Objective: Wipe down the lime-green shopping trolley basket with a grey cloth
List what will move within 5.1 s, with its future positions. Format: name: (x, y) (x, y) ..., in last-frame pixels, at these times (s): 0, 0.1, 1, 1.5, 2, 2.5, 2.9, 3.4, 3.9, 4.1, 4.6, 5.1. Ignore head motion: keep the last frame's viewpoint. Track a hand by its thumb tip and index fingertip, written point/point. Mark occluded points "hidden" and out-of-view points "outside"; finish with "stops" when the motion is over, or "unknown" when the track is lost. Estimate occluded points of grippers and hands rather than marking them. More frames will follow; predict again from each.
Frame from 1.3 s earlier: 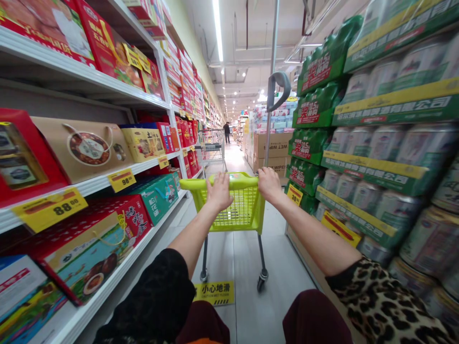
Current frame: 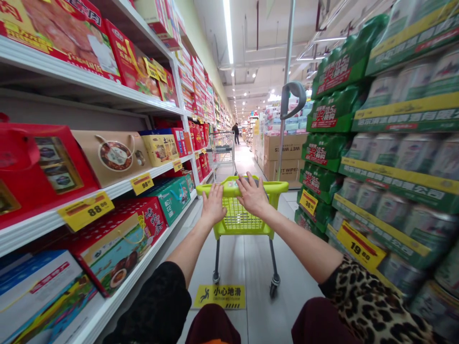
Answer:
grey cloth: (245, 180) (247, 182) hidden hidden hidden hidden hidden hidden (233, 192) (236, 192) (219, 193) (221, 190)
left hand: (223, 207)/(225, 185) (223, 207)/(225, 185) (223, 207)/(226, 186) (221, 206)/(225, 186) (222, 206)/(226, 185) (212, 206)/(214, 185) (211, 208)/(216, 187) (217, 201)/(215, 180) (227, 196)/(229, 182) (234, 198)/(239, 183) (214, 195)/(217, 182) (224, 195)/(222, 183)
right hand: (240, 195)/(235, 181) (243, 196)/(236, 182) (251, 186)/(245, 177) (256, 188)/(250, 180) (258, 187)/(254, 178) (243, 183)/(239, 176) (235, 186)/(231, 179) (220, 186)/(217, 176) (237, 184)/(238, 171) (249, 184)/(251, 175) (245, 193)/(248, 180) (249, 194)/(252, 181)

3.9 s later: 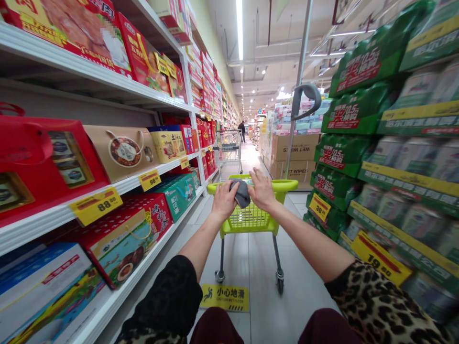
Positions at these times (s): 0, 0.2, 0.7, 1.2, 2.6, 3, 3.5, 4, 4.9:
lime-green shopping trolley: (248, 207) (249, 207) (248, 207) (251, 208) (259, 206) stops
grey cloth: (242, 194) (245, 194) (227, 195) (230, 192) (237, 186) (262, 184) (275, 185) (252, 187) (280, 185)
left hand: (236, 198)/(239, 184) (243, 201)/(249, 185) (223, 196)/(226, 183) (233, 197)/(232, 184) (239, 191)/(242, 182) (262, 189)/(265, 182) (277, 193)/(280, 184) (254, 189)/(256, 182) (281, 191)/(284, 184)
right hand: (248, 186)/(249, 172) (259, 187)/(262, 177) (255, 196)/(259, 182) (260, 198)/(263, 184) (275, 198)/(276, 183) (277, 203)/(277, 186) (285, 203)/(282, 183) stops

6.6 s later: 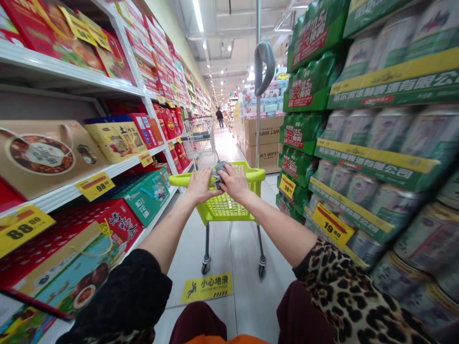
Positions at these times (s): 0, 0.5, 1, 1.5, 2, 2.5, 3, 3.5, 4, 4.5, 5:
grey cloth: (220, 175) (252, 173) (236, 176) (254, 172) (244, 175) (221, 172) (215, 173) (218, 171) (245, 175) (226, 173) (242, 171)
left hand: (221, 190)/(215, 169) (220, 192)/(216, 172) (221, 193)/(216, 172) (223, 193)/(215, 173) (215, 198)/(208, 174) (210, 198)/(207, 175) (213, 197)/(209, 176) (202, 198)/(198, 177) stops
right hand: (220, 182)/(218, 173) (256, 175)/(251, 174) (239, 182)/(231, 177) (257, 180)/(250, 171) (244, 184)/(240, 175) (223, 185)/(218, 176) (215, 186)/(210, 177) (218, 184)/(215, 175) (242, 178)/(240, 170) (227, 182)/(223, 175) (240, 179)/(238, 170)

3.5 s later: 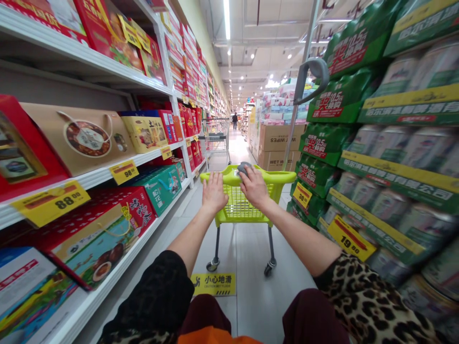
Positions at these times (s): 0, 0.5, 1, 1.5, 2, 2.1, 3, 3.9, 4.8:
lime-green shopping trolley: (244, 197) (244, 198) (244, 197) (244, 196) (245, 198) (245, 198) (255, 195) (248, 194) (245, 195)
grey cloth: (243, 170) (268, 176) (250, 173) (266, 173) (258, 176) (259, 175) (252, 169) (262, 168) (248, 170)
left hand: (225, 194)/(223, 174) (222, 193)/(221, 174) (221, 193)/(221, 174) (224, 194)/(221, 174) (224, 194)/(224, 175) (227, 195)/(226, 175) (239, 193)/(237, 174) (228, 193)/(229, 174) (229, 192)/(231, 174)
right hand: (242, 182)/(240, 173) (266, 179)/(264, 172) (251, 181)/(247, 174) (264, 180)/(262, 171) (256, 177)/(254, 170) (257, 176)/(255, 170) (252, 180)/(249, 172) (260, 174)/(259, 167) (250, 176)/(247, 174)

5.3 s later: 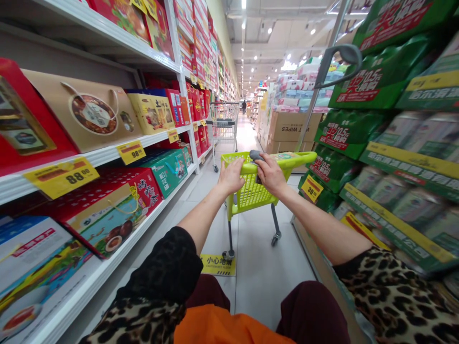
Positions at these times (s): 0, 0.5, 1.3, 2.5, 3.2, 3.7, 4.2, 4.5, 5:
grey cloth: (256, 159) (257, 160) (268, 165) (322, 180) (294, 175) (307, 173) (303, 171) (281, 180) (270, 182)
left hand: (241, 178)/(245, 160) (244, 181)/(247, 164) (262, 186)/(266, 170) (272, 197)/(271, 172) (278, 203)/(278, 178) (277, 203)/(276, 179) (259, 202)/(260, 181) (260, 205)/(261, 182) (257, 208)/(259, 184)
right hand: (257, 168)/(253, 163) (259, 168)/(255, 162) (272, 176)/(265, 172) (294, 175)/(287, 169) (307, 174)/(298, 167) (300, 182)/(302, 169) (297, 180)/(297, 171) (282, 185)/(278, 177) (272, 190)/(268, 182)

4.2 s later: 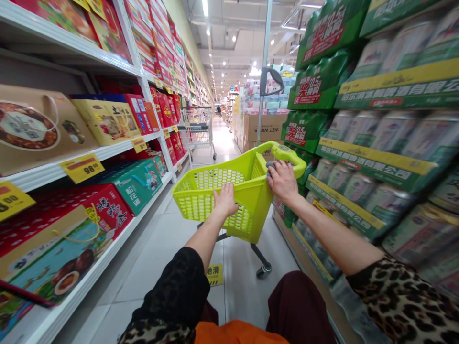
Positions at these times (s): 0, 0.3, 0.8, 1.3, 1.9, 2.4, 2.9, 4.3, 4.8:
lime-green shopping trolley: (229, 193) (230, 193) (232, 195) (231, 196) (232, 196) (234, 199) (238, 201) stops
grey cloth: (270, 169) (252, 180) (243, 183) (259, 175) (260, 175) (273, 172) (254, 180) (249, 182) (245, 184)
left hand: (234, 205)/(233, 183) (235, 207)/(235, 184) (233, 210)/(232, 187) (232, 212)/(232, 188) (234, 212)/(233, 189) (226, 213)/(227, 191) (220, 218)/(221, 194) (214, 220)/(215, 196) (214, 220)/(216, 197)
right hand: (266, 178)/(266, 169) (253, 185)/(250, 178) (245, 190)/(241, 184) (266, 176)/(259, 172) (256, 189)/(258, 175) (269, 187)/(268, 175) (254, 199)/(252, 185) (249, 204)/(246, 188) (245, 205)/(242, 189)

